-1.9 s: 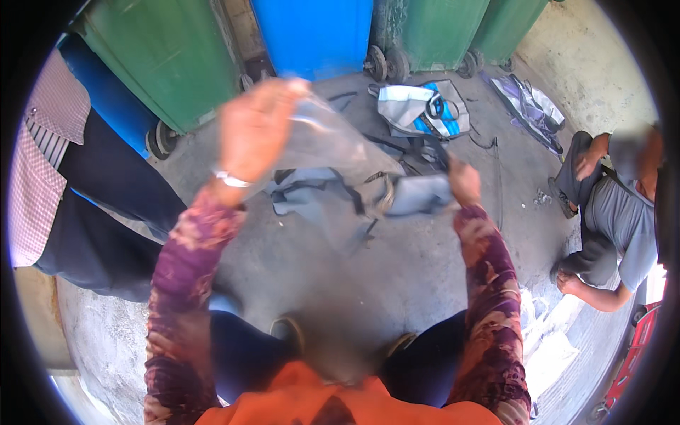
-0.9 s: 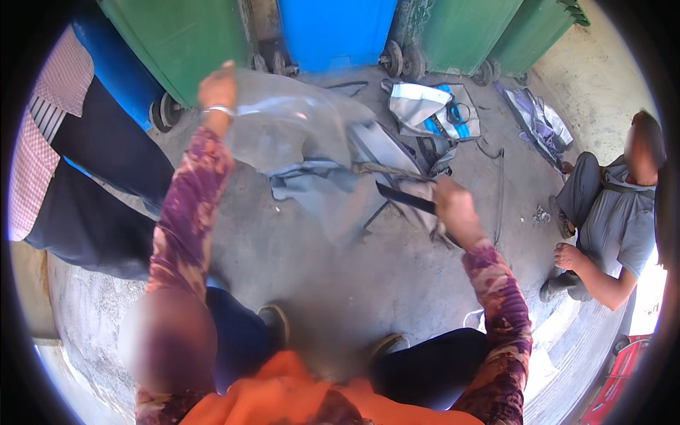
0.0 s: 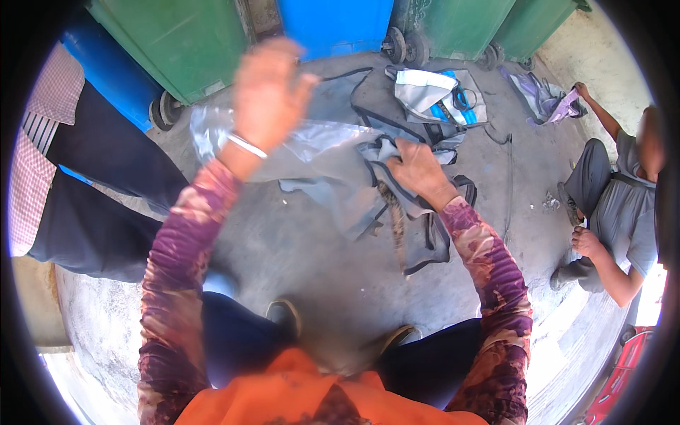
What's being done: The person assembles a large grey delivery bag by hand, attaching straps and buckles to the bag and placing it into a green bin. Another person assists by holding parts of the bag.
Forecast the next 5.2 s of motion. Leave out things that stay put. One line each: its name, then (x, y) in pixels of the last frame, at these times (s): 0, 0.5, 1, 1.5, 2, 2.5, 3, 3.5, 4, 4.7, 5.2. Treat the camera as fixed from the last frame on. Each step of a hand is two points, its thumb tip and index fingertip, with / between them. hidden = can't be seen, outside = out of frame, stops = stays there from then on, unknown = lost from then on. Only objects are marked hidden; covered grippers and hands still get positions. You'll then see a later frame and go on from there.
clear plastic sheet: (292, 143) (259, 157) (245, 175) (362, 187) (323, 169) (317, 161) (342, 168) (374, 199) (262, 177) (518, 170) (579, 299)
large grey bag with black straps: (367, 170) (392, 147) (380, 145) (394, 152) (418, 163) (420, 168) (443, 150) (346, 142) (395, 199) (539, 261) (539, 261)
left hand: (318, 90)/(306, 59) (403, 190)/(389, 179) (386, 209)/(371, 205) (345, 223)/(322, 223) (261, 95)/(242, 113) (248, 86)/(233, 104) (351, 127)/(349, 78) (391, 153)/(393, 143) (206, 139)/(197, 142) (443, 75)/(439, 67) (627, 268)/(646, 215)
right hand: (389, 161)/(396, 153) (409, 147)/(412, 153) (419, 156)/(421, 159) (477, 175)/(477, 183) (462, 154)/(473, 148) (467, 130)/(480, 132) (397, 100)/(383, 107) (426, 104)/(419, 112) (542, 215)/(535, 218) (418, 220)/(446, 155) (553, 347)/(556, 335)

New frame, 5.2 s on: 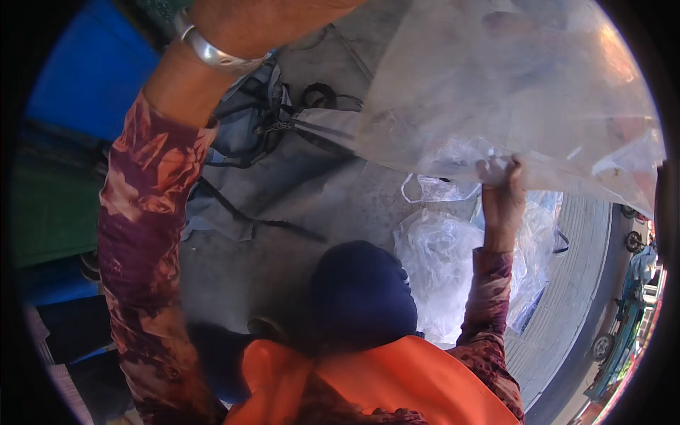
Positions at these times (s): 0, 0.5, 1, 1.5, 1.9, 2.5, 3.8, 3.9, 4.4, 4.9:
clear plastic sheet: (510, 101) (527, 195) stops
large grey bag with black straps: (271, 143) (271, 143) (232, 172) (229, 176) (231, 183) (211, 197) (204, 182) (203, 179) (226, 212) (243, 211)
small knife blade: hidden hidden hidden hidden hidden hidden (318, 238) (320, 228) (325, 203) (331, 205)
left hand: outside (211, 188)/(191, 167) (210, 203)/(194, 201) (292, 222)/(288, 188) (208, 197)/(214, 184) (136, 207)/(126, 192) (240, 212)/(235, 199) (233, 216)/(234, 206) (207, 281)/(205, 280) (253, 110)/(236, 97)
right hand: (517, 175)/(511, 159) (544, 236)/(549, 235) (336, 131)/(350, 120) (282, 259)/(266, 252) (317, 264)/(312, 261) (338, 303)/(324, 295) (318, 237)/(317, 232) (320, 224)/(319, 219) (325, 194)/(327, 195) (336, 193)/(335, 195)

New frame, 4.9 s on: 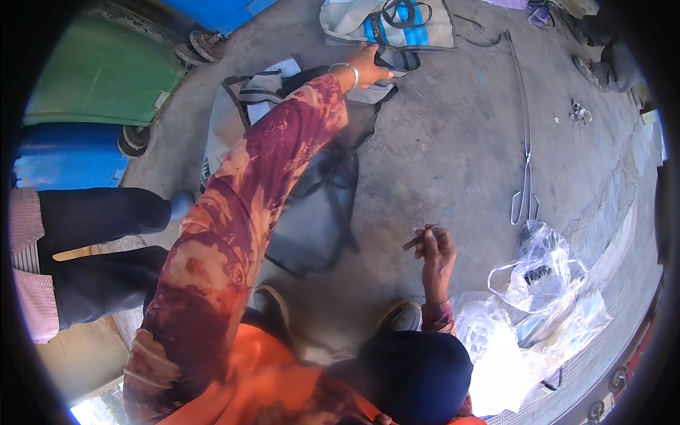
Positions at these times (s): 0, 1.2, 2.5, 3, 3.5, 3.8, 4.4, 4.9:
large grey bag with black straps: (319, 186) (319, 186) (316, 211) (317, 199) (294, 194) (280, 193) (284, 183) (276, 176)
grey bag with blue stripes: (390, 23) (376, 109) (266, 165) (246, 148) (232, 196) (216, 190) stops
small knife blade: (416, 239) (409, 245) (436, 226) (458, 211) hidden hidden hidden hidden
left hand: (388, 76)/(375, 49) (366, 178)/(380, 132) (238, 153)/(231, 115) (269, 166)/(282, 156) (248, 247)/(260, 243) (253, 253)/(273, 244) (256, 231)/(266, 217) (280, 235)/(306, 207)
right hand: (430, 232)/(426, 229) (426, 229)/(418, 232) (448, 206)/(441, 213) (456, 205)/(454, 206) (411, 206)/(420, 190) (396, 231)/(403, 215) (316, 259)/(307, 243) (348, 243)/(355, 220)

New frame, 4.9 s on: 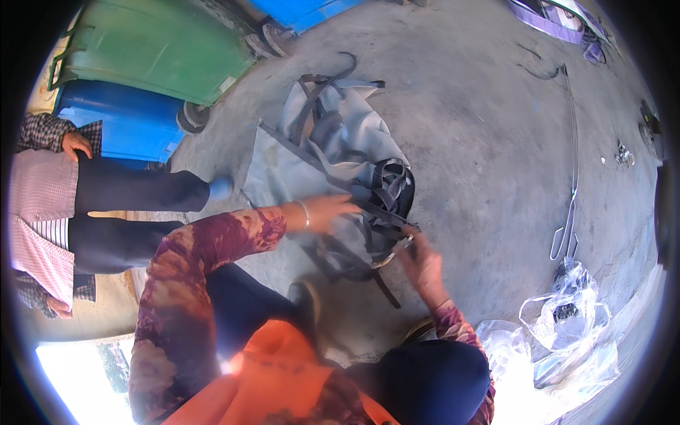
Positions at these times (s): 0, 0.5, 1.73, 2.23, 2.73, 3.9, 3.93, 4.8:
large grey bag with black straps: (335, 175) (336, 188) (370, 198) (396, 187) (393, 111) hidden hidden outside
grey bag with blue stripes: (282, 175) (282, 175) (394, 259) (411, 255) hidden hidden hidden (121, 15)
left hand: (329, 232)/(361, 210) (314, 196)/(324, 171) (361, 167)/(374, 165) (372, 178)/(367, 165) (411, 124)/(396, 139) unknown
right hand: (395, 251)/(406, 230) (405, 211)/(413, 215) (398, 202)/(405, 212) (404, 205)/(408, 209) (442, 202)/(435, 207) unknown

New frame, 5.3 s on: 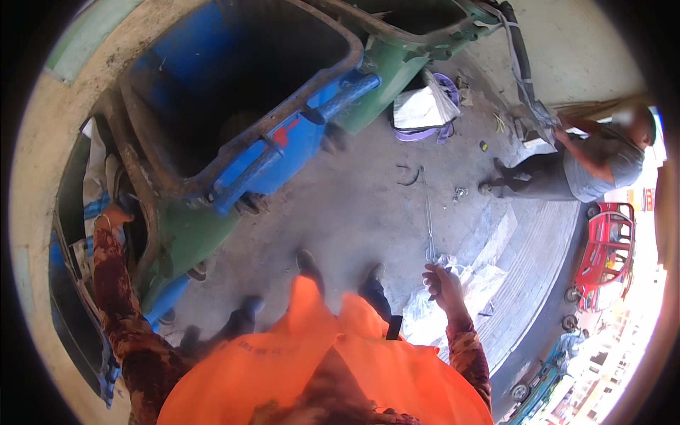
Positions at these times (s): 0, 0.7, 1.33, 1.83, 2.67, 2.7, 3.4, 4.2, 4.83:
large grey bag with black straps: (115, 186) (121, 219) (121, 219) hidden hidden hidden hidden hidden hidden
small knife blade: (436, 270) (454, 259) (433, 245) (460, 278) hidden hidden hidden hidden hidden
dark grey fabric piece: hidden hidden hidden (389, 21) (389, 21) (389, 21) (389, 21) (389, 21) outside
left hand: (132, 216)/(125, 215) (205, 241)/(210, 199) (207, 179)/(233, 136) (460, 190)/(456, 166) (474, 157)/(475, 151) (474, 155)/(474, 150) (494, 84)/(491, 84) (359, 67)/(379, 64) outside
right hand: (435, 277)/(428, 270) (448, 246)/(443, 249) (433, 243)/(427, 247) (463, 274)/(456, 274) (472, 256)/(465, 257) (474, 255)/(467, 255) (484, 260)/(479, 263) (494, 241)/(489, 241) (480, 218)/(474, 219)

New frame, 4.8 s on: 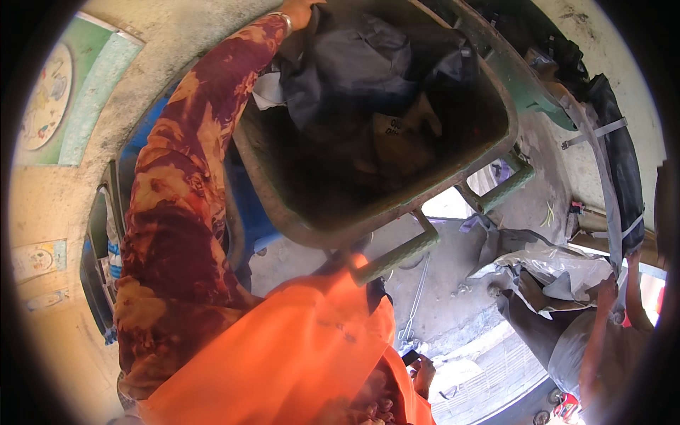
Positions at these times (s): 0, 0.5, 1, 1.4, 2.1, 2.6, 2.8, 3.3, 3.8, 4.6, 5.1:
small knife blade: hidden hidden hidden (447, 325) (457, 333) (555, 328) (589, 309) (604, 263) (606, 258) (607, 261) hidden
dark grey fabric piece: (356, 64) (176, 41) (111, 156) (174, 185) hidden hidden hidden hidden hidden hidden hidden
black strap with buckle: hidden hidden hidden hidden (618, 245) (618, 245) (613, 241) (607, 245) (607, 247) (608, 250) (616, 265)
left hand: (310, 9)/(318, 3) (87, 63)/(89, 55) (74, 190)/(65, 178) (145, 202)/(146, 174) (521, 252)/(531, 236) (614, 235)/(616, 233) (618, 235)/(620, 238) (615, 227)/(615, 230) (614, 231)/(613, 232) (613, 239)/(614, 241) (623, 264)/(625, 261)
right hand: (420, 361)/(418, 356) (453, 323)/(450, 319) (453, 309)/(450, 310) (449, 317)/(445, 316) (453, 331)/(452, 323) (552, 331)/(546, 321) (588, 313)/(579, 302) (603, 272)/(600, 262) (602, 268)/(597, 257) (604, 270)/(599, 264) (621, 287)/(609, 278)

